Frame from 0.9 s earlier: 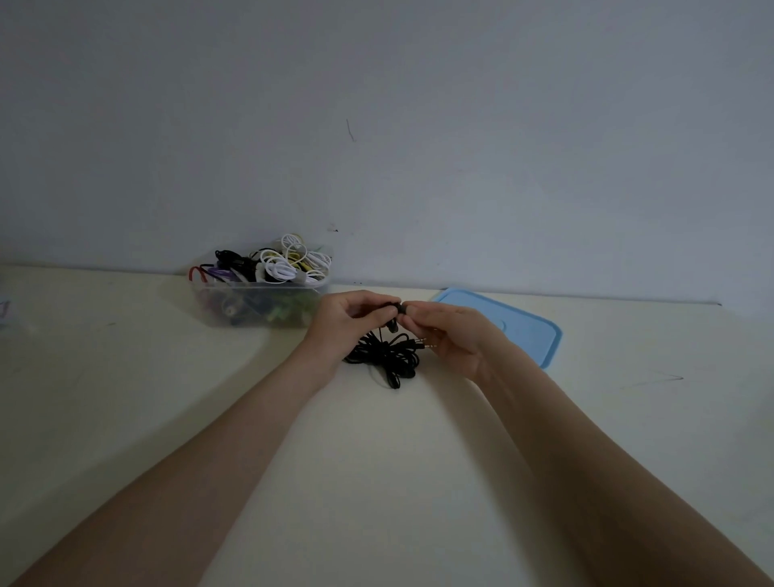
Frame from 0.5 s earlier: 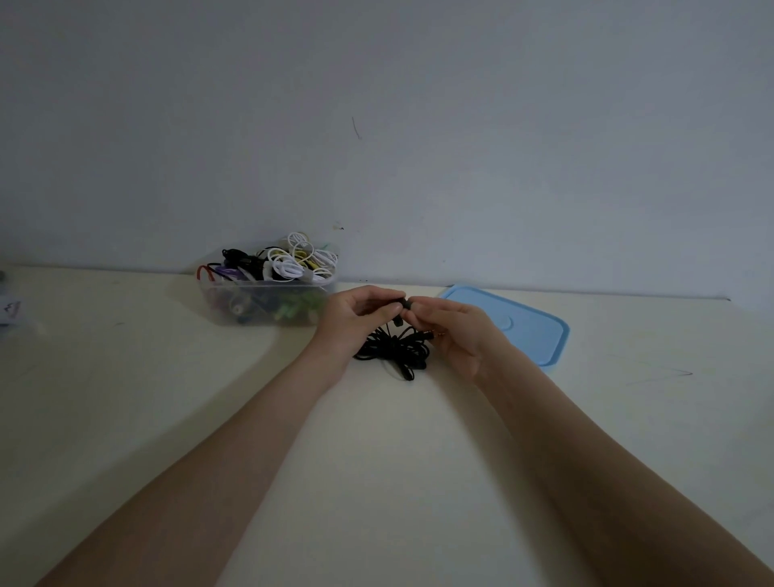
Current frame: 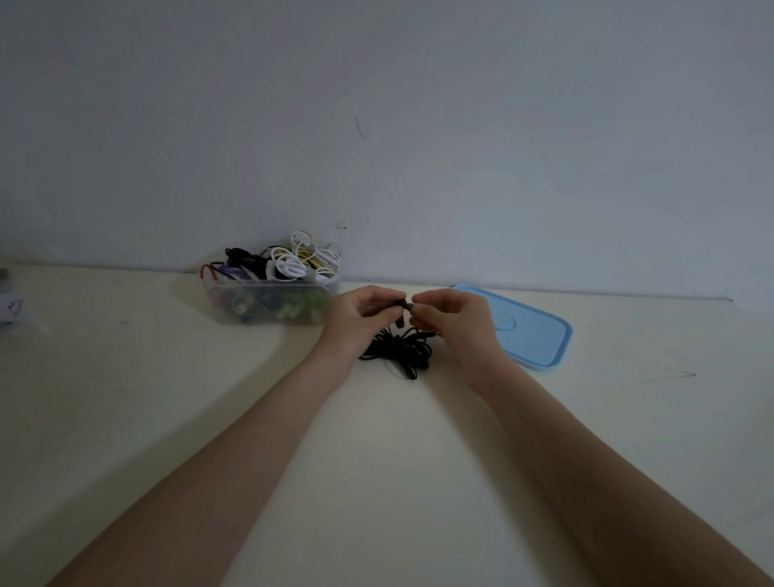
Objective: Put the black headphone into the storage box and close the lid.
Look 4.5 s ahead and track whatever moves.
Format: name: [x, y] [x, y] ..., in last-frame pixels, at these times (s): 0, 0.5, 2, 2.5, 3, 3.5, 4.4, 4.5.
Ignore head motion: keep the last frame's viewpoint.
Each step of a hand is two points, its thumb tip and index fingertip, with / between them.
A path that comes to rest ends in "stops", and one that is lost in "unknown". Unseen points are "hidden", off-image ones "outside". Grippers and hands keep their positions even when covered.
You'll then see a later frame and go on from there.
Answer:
coiled black wired headphone: [400, 347] [398, 347] [400, 350] [401, 346] [394, 347] [290, 205] [259, 249] [260, 243]
left hand: [397, 312]/[401, 297] [398, 308]/[399, 295] [405, 316]/[408, 302] [398, 307]/[400, 294] [391, 307]/[401, 305] [268, 183]/[278, 181] [292, 264]/[293, 237] [288, 267]/[293, 230]
right hand: [414, 308]/[413, 301] [410, 307]/[411, 300] [417, 315]/[413, 307] [425, 303]/[419, 295] [405, 360]/[404, 330] [303, 220]/[317, 189] [282, 239]/[282, 250] [281, 237]/[286, 251]

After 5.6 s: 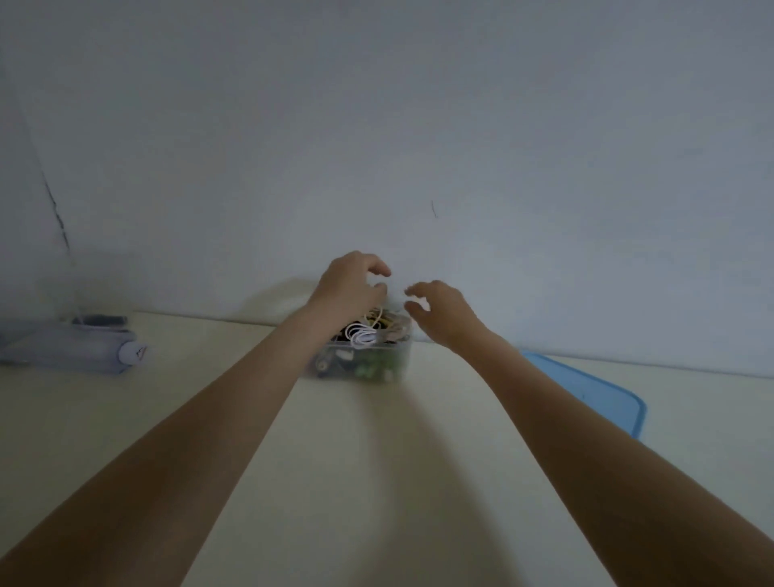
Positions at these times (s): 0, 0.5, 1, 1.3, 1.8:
blue plastic box lid: [583, 393] [572, 391] [419, 334] [361, 303] [357, 317]
left hand: [387, 283]/[389, 269] [468, 367]/[483, 361] [400, 308]/[392, 301] [342, 276]/[337, 273] [343, 303]/[350, 299]
right hand: [407, 302]/[406, 292] [541, 394]/[534, 373] [414, 298]/[409, 273] [377, 319]/[365, 283] [361, 309]/[365, 313]

